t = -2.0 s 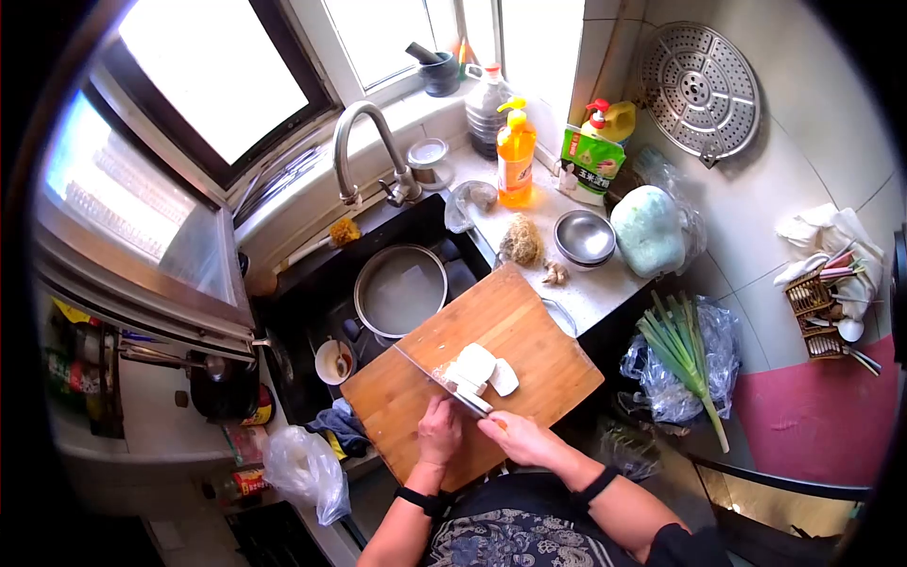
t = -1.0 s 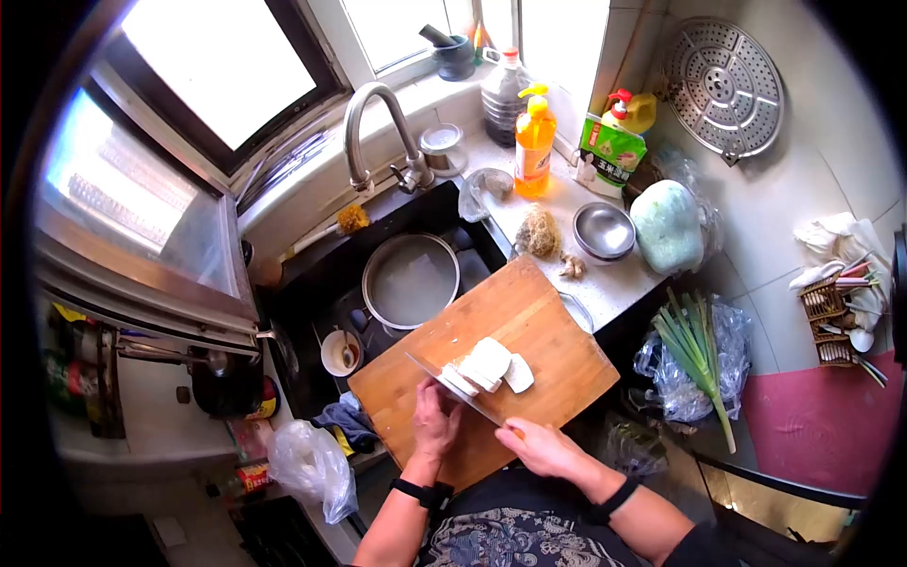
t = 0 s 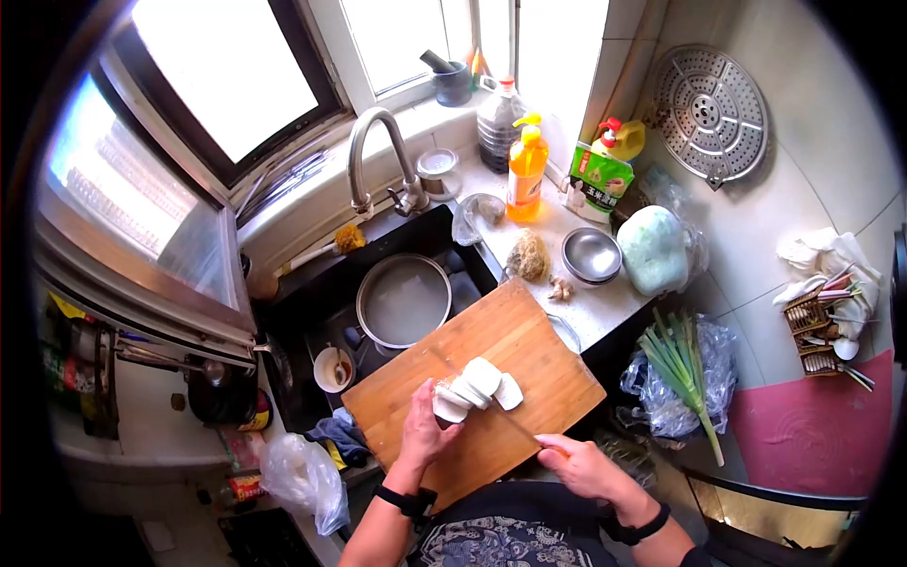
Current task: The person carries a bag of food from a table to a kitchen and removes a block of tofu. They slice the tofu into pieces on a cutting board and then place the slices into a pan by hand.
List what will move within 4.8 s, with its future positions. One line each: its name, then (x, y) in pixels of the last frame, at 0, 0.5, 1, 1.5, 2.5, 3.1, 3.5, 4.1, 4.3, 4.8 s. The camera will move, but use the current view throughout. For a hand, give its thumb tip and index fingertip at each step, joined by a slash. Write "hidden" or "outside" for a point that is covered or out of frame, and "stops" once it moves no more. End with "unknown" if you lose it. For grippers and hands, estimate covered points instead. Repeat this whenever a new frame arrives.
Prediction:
cleaver with wooden handle: (499, 410) (585, 391) (590, 377) (481, 416) (483, 419) (481, 423) (482, 422) (507, 415) (506, 420) (468, 421)
white tofu slices: (475, 388) (518, 358) (524, 352) stops
white tofu block: hidden hidden hidden hidden (295, 488) (299, 489) (300, 494) (439, 408) (443, 418) (443, 408)
left hand: (458, 425)/(433, 381) (497, 393)/(488, 348) (478, 405)/(460, 368) (331, 492)/(332, 493) (288, 501)/(283, 494) (312, 499)/(289, 482) (313, 524)/(290, 493) (437, 425)/(427, 401) (438, 433)/(425, 411) (447, 434)/(439, 407)
right hand: (538, 454)/(538, 441) (607, 438)/(600, 436) (613, 432)/(607, 429) (528, 450)/(525, 438) (530, 449)/(529, 438) (528, 452)/(529, 443) (523, 453)/(523, 443) (532, 449)/(537, 436) (530, 452)/(533, 440) (512, 462)/(518, 453)

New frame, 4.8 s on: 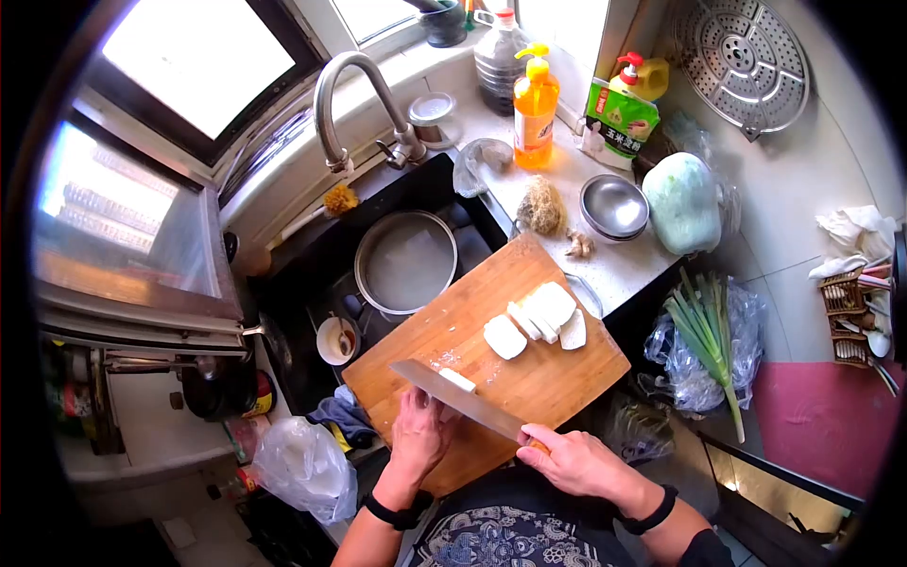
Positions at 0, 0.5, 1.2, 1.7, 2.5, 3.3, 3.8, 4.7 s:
cleaver with wooden handle: (475, 407) (477, 408) (456, 390) (448, 380) (464, 414) (455, 401) (444, 388) (439, 407)
right hand: (523, 455)/(531, 443) (528, 463)/(535, 452) (498, 431)/(504, 430) (492, 423)/(499, 421) (511, 470)/(522, 460) (489, 444)/(500, 439) (484, 432)/(494, 429) (484, 456)/(494, 450)

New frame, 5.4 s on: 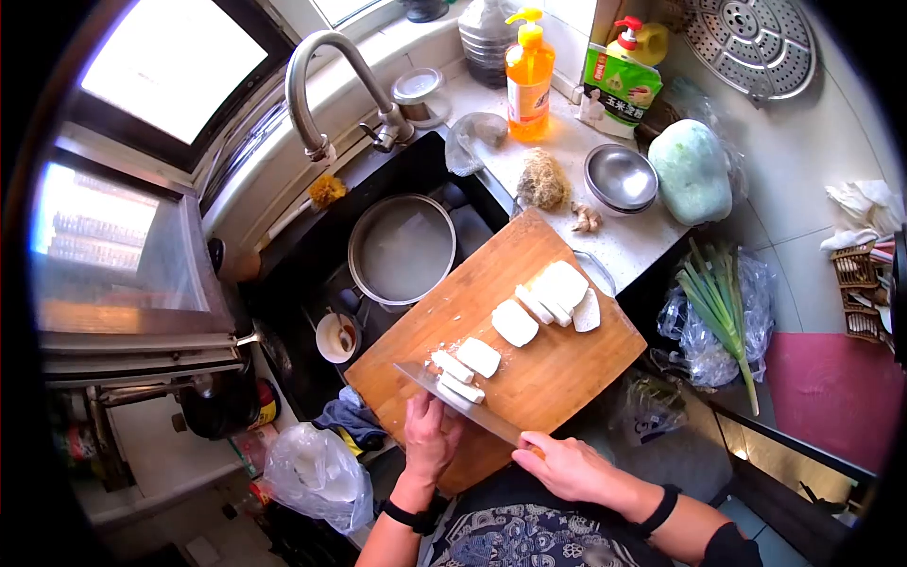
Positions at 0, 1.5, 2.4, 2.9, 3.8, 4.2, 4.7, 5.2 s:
cleaver with wooden handle: (471, 411) (459, 425) (458, 415) (456, 416) (455, 436) (453, 439) (445, 429) (449, 428)
left hand: (456, 414)/(447, 389) (455, 423)/(449, 398) (451, 419)/(441, 400) (442, 425)/(440, 411) (440, 421)/(441, 408) (437, 423)/(439, 410) (440, 425)/(440, 407) (449, 422)/(440, 403)
right hand: (512, 453)/(522, 447) (512, 479)/(524, 466) (499, 457)/(514, 451) (512, 462)/(518, 458) (506, 491)/(516, 479) (506, 497)/(517, 482) (494, 482)/(509, 470) (500, 479)/(513, 472)

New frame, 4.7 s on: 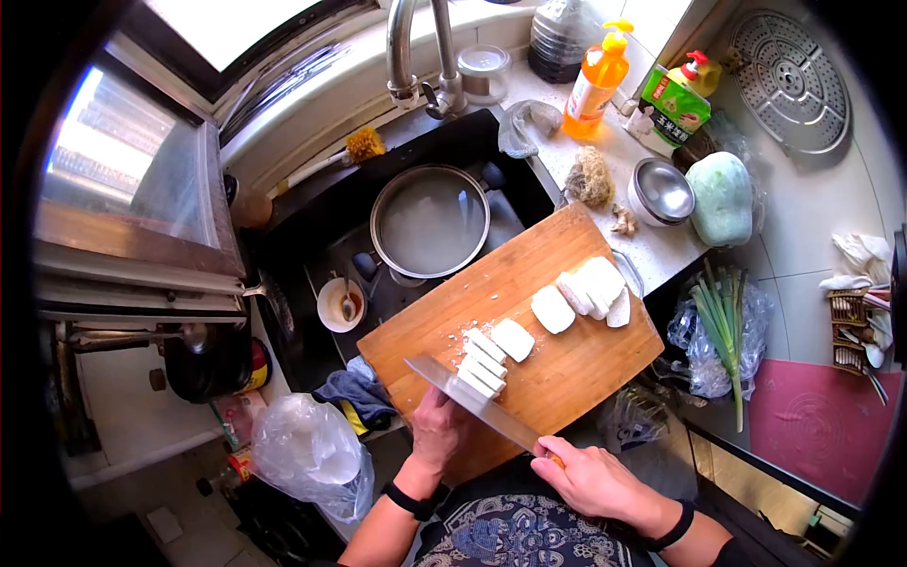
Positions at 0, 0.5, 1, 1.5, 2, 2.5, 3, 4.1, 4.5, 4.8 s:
cleaver with wooden handle: (485, 410) (489, 408) (481, 400) (473, 390) (605, 386) (634, 373) (665, 361) (608, 355) (551, 385) (522, 393)
white tofu block: (482, 366) (482, 366) (480, 368) (482, 360) (489, 355) (489, 351) (542, 255) (554, 246) stops
left hand: (464, 407)/(470, 387) (476, 404)/(472, 383) (473, 404)/(467, 386) (480, 410)/(460, 388) (511, 396)/(461, 328) (506, 378)/(477, 328) (563, 283)/(548, 231) (493, 296)/(464, 258) (396, 421)/(387, 410) (318, 462)/(318, 451)
right hand: (538, 467)/(547, 455) (542, 464)/(549, 458) (527, 445)/(532, 438) (521, 430)/(525, 428) (637, 438)/(628, 422) (661, 432)/(648, 423) (687, 432)/(674, 419) (654, 420)/(646, 399) (612, 427)/(601, 414) (587, 424)/(578, 416)

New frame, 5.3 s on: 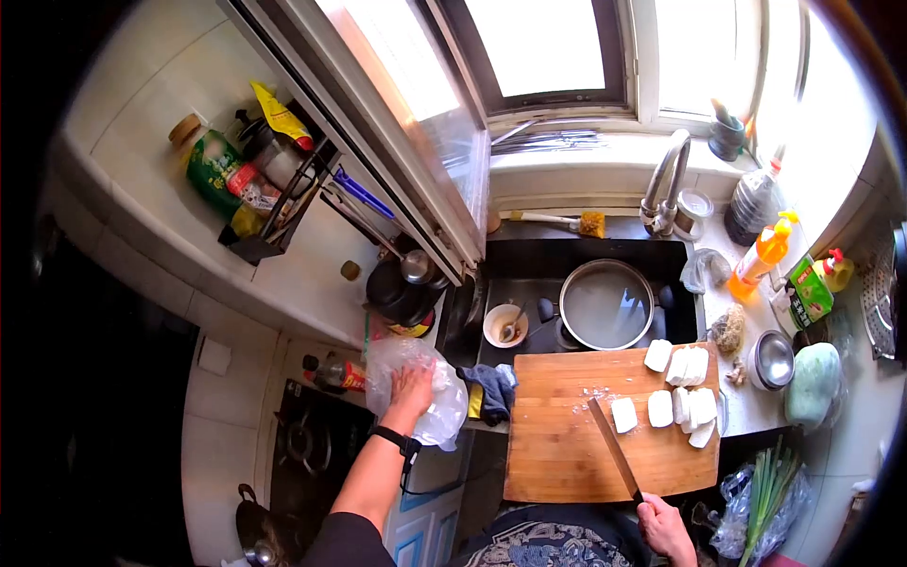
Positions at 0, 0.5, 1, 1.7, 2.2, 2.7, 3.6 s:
cleaver with wooden handle: (618, 454) (604, 459) (580, 446) (565, 432) stops
clear plastic bag: (421, 390) (414, 391) (409, 400) (420, 411) (435, 426) (478, 474) (558, 519)
white tofu block: hidden (430, 372) (426, 376) (429, 384) (441, 402) (506, 467) (515, 483)
left hand: (426, 385)/(432, 360) (436, 393)/(419, 357) (431, 397)/(408, 358) (444, 402)/(414, 371) (460, 419)/(446, 400) (499, 500)/(521, 457) (513, 457)/(540, 461)
right hand: (640, 505)/(636, 499) (626, 506)/(631, 496) (595, 496)/(612, 471) (594, 482)/(594, 449) (574, 488)/(578, 442) (535, 494)/(532, 447) (594, 544)/(603, 533)

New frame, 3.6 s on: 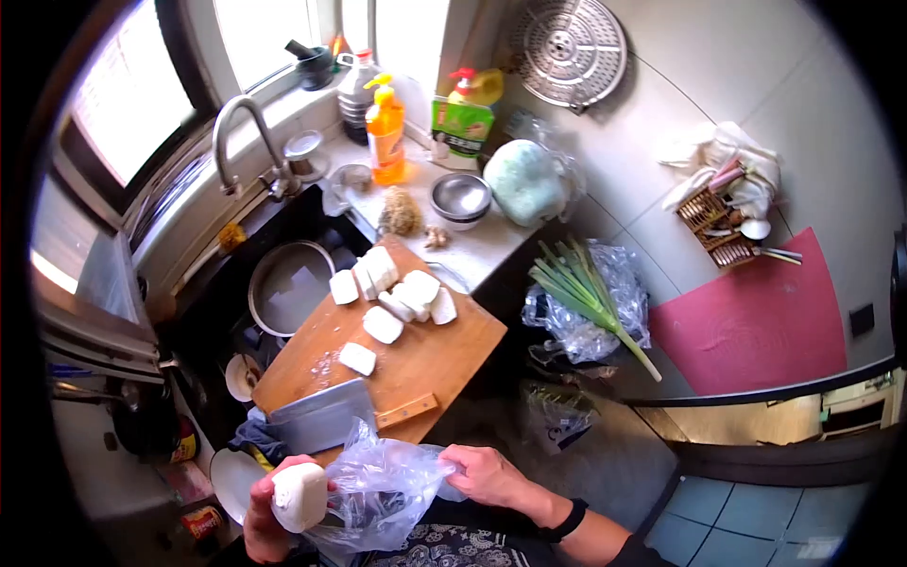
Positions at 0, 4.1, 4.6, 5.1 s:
left hand: (259, 480)/(306, 461) (362, 386)/(320, 382) stops
right hand: (445, 474)/(441, 459) (477, 375)/(480, 373) (485, 356)/(488, 356) (491, 341)/(493, 338)

